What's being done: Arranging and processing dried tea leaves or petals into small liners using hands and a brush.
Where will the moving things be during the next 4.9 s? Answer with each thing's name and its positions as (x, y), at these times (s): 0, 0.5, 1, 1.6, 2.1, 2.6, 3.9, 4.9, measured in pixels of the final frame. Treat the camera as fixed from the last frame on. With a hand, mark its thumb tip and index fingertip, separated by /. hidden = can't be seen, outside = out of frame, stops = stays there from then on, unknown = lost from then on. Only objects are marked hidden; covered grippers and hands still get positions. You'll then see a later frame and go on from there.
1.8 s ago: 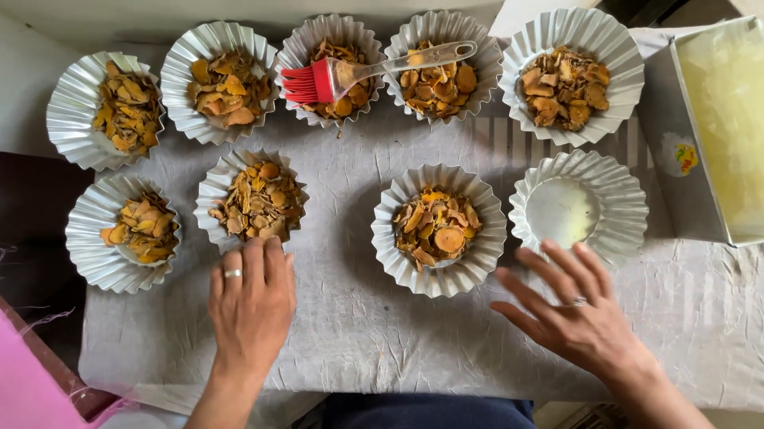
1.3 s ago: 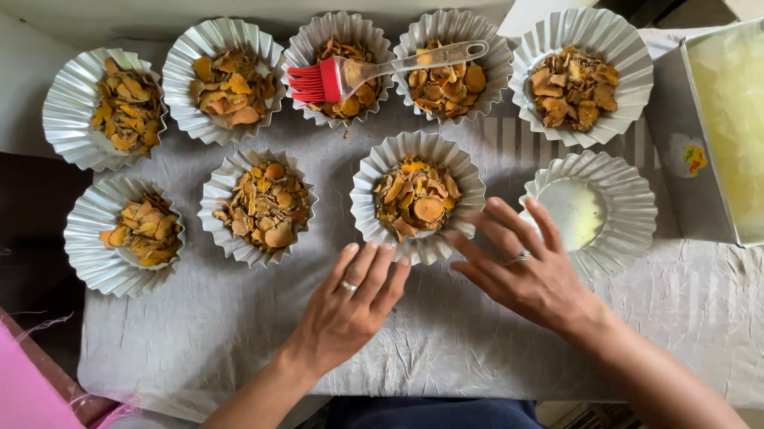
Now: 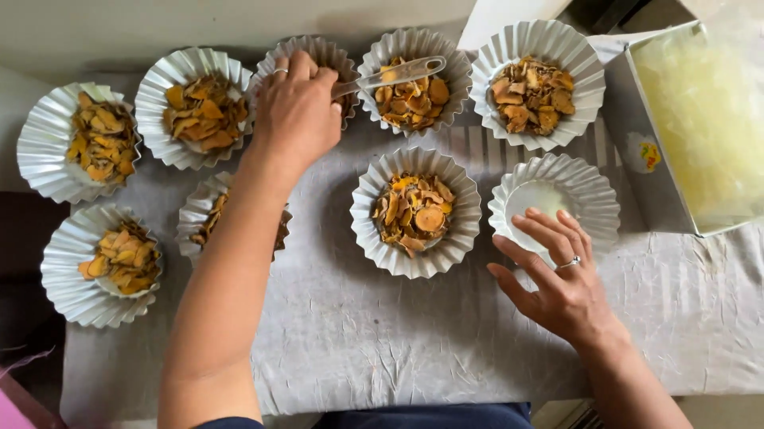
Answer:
red silicone brush with clear handle: (352, 86) (242, 155) (292, 259) (363, 301) (287, 256) (286, 250) (334, 240) (341, 220)
large round dried orange slice: (430, 219) (430, 219) (415, 223) (424, 216) (488, 216) (563, 215) stops
pointed dried yellow slice: hidden hidden hidden hidden hidden (433, 210) (542, 195) (542, 195)
left hand: (327, 111)/(332, 72) (324, 111)/(316, 125) (348, 230)/(343, 223) (413, 260)/(410, 247) (332, 235)/(323, 221) (331, 229)/(331, 220) (380, 238)/(367, 220) (381, 200)/(372, 185)
right hand: (493, 264)/(499, 241) (499, 256)/(506, 234) (425, 222)/(424, 221) (447, 222)/(432, 189) (501, 222)/(504, 189) (422, 221)/(425, 213) (542, 264)/(552, 243) (473, 198)/(475, 197)

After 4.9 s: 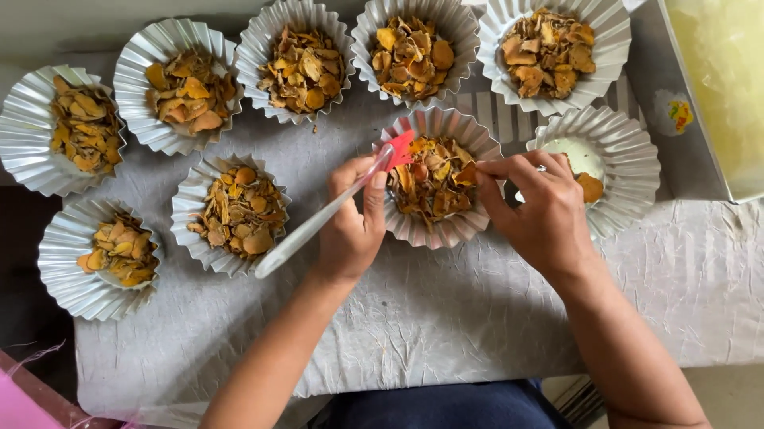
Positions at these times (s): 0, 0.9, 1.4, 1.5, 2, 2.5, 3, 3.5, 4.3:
red silicone brush with clear handle: (340, 203) (365, 255) (328, 235) (327, 241) (344, 251) (381, 271) (356, 264) (346, 248) (400, 288)
small dried orange slice: (468, 174) (490, 178) (542, 168) (552, 165) (552, 165) (552, 165) hidden hidden hidden
thin dried tan slice: hidden hidden hidden hidden (453, 176) (473, 179) (547, 163) hidden hidden
left hand: (383, 180)/(372, 163) (409, 218)/(406, 198) (372, 211)/(335, 176) (368, 213)/(333, 180) (388, 224)/(372, 195) (425, 233)/(428, 211) (401, 224)/(405, 208) (388, 211)/(382, 189) (438, 239)/(443, 222)
right hand: (482, 173)/(484, 172) (498, 189)/(510, 180) (474, 176)/(473, 154) (464, 168)/(457, 161) (461, 190)/(464, 174) (472, 180)/(467, 174) (550, 161)/(553, 160) (463, 186)/(473, 171) (474, 185)/(471, 174)

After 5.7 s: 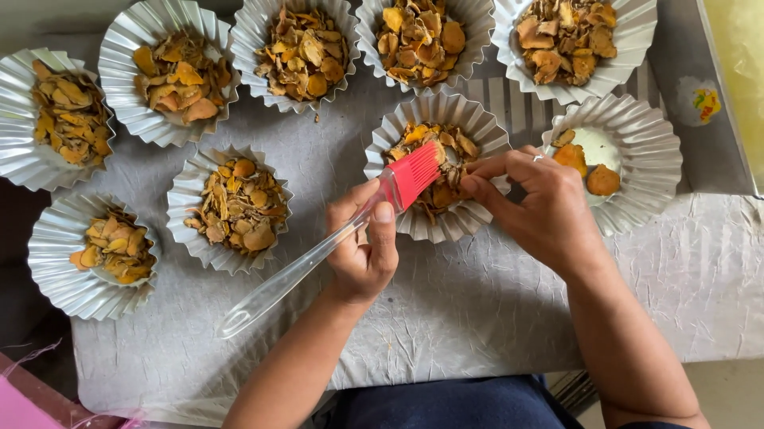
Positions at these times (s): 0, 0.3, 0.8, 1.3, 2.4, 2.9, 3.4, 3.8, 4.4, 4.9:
red silicone brush with clear handle: (337, 237) (362, 251) (331, 230) (336, 232) (339, 264) (324, 231) (315, 228) (350, 247) (329, 234) (324, 230)
left hand: (385, 213)/(374, 187) (422, 227)/(415, 208) (383, 209)/(373, 188) (390, 210)/(377, 188) (423, 231)/(423, 214) (370, 200)/(360, 178) (361, 197)/(349, 176) (399, 208)/(390, 183) (379, 203)/(370, 182) (365, 199)/(353, 180)
right hand: (466, 187)/(470, 175) (475, 194)/(476, 196) (514, 165)/(536, 147) (458, 186)/(465, 174) (471, 179)/(463, 162) (572, 163)/(582, 133) (426, 157)/(433, 150) (483, 160)/(487, 157) (598, 154)/(610, 151) (451, 171)/(452, 167)

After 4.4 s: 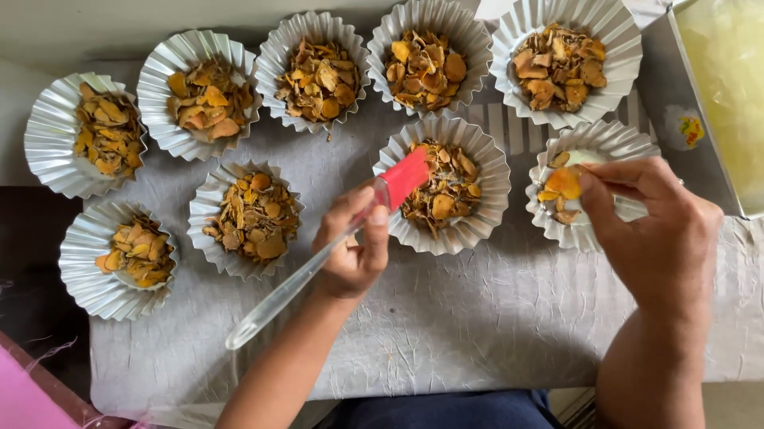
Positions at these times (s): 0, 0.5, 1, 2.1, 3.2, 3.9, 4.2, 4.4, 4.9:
red silicone brush with clear handle: (334, 244) (330, 242) (343, 252) (338, 244) (337, 246) (340, 239) (355, 264) (366, 243) (331, 228)
left hand: (381, 217)/(373, 197) (368, 214)/(357, 196) (390, 223)/(380, 206) (384, 214)/(375, 195) (382, 218)/(367, 195) (383, 208)/(374, 186) (411, 219)/(403, 196) (405, 213)/(403, 188) (372, 209)/(359, 180)
right hand: (587, 175)/(598, 173) (450, 189)/(451, 185) (477, 177)/(472, 176) (449, 214)/(458, 200) (569, 190)/(576, 186) (448, 180)/(459, 184) (460, 175)/(454, 171) (486, 171)/(477, 166) (530, 181)/(529, 165)

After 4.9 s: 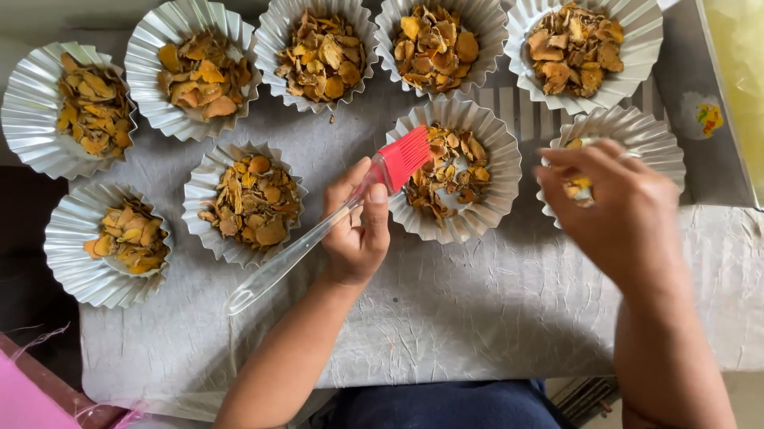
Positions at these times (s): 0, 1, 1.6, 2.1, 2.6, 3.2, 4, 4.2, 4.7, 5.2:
red silicone brush with clear handle: (335, 217) (373, 252) (354, 250) (351, 234) (359, 255) (390, 257) (345, 230) (346, 227) (344, 221) (346, 208)
oblong dried tan slice: hidden hidden hidden hidden hidden hidden hidden hidden (471, 158) (491, 168)
left hand: (379, 197)/(365, 166) (421, 223)/(418, 197) (406, 214)/(398, 187) (398, 211)/(385, 183) (404, 237)/(397, 210) (439, 231)/(440, 210) (390, 189)/(382, 165) (393, 187)/(383, 164) (391, 188)/(381, 166) (391, 185)/(379, 154)
right hand: (543, 171)/(543, 154) (464, 178)/(461, 174) (467, 179)/(463, 174) (584, 169)/(584, 165) (504, 183)/(493, 176) (479, 185)/(476, 169) (476, 160)/(486, 156) (464, 169)/(482, 153) (474, 171)/(472, 156) (509, 167)/(498, 149)

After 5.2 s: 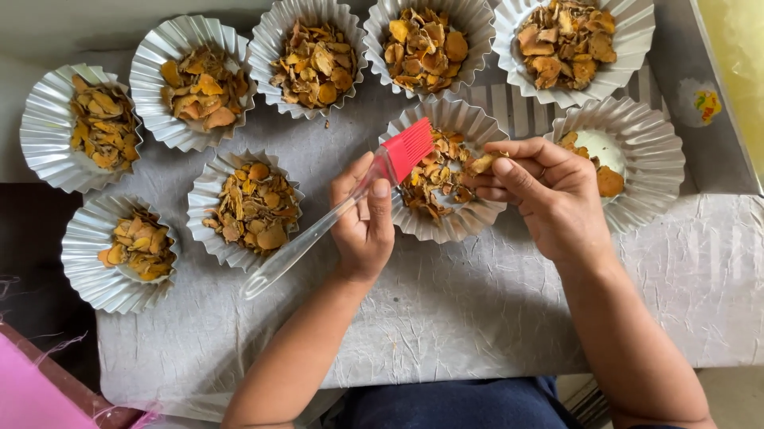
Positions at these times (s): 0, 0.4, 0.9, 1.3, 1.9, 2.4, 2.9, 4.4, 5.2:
red silicone brush with clear handle: (341, 209) (373, 238) (346, 223) (344, 224) (377, 245) (345, 235) (335, 226) (400, 239) (346, 230)
left hand: (385, 184)/(373, 154) (422, 206)/(417, 181) (389, 197)/(377, 169) (385, 192)/(377, 166) (417, 213)/(415, 190) (384, 212)/(375, 183) (372, 202)/(358, 175) (429, 204)/(436, 184) (380, 200)/(370, 173)
right hand: (500, 161)/(490, 144) (474, 173)/(468, 152) (573, 146)/(598, 110) (459, 151)/(471, 151) (461, 169)/(456, 163) (572, 160)/(567, 143) (486, 147)/(494, 150) (477, 139)/(472, 137) (579, 142)/(583, 132)

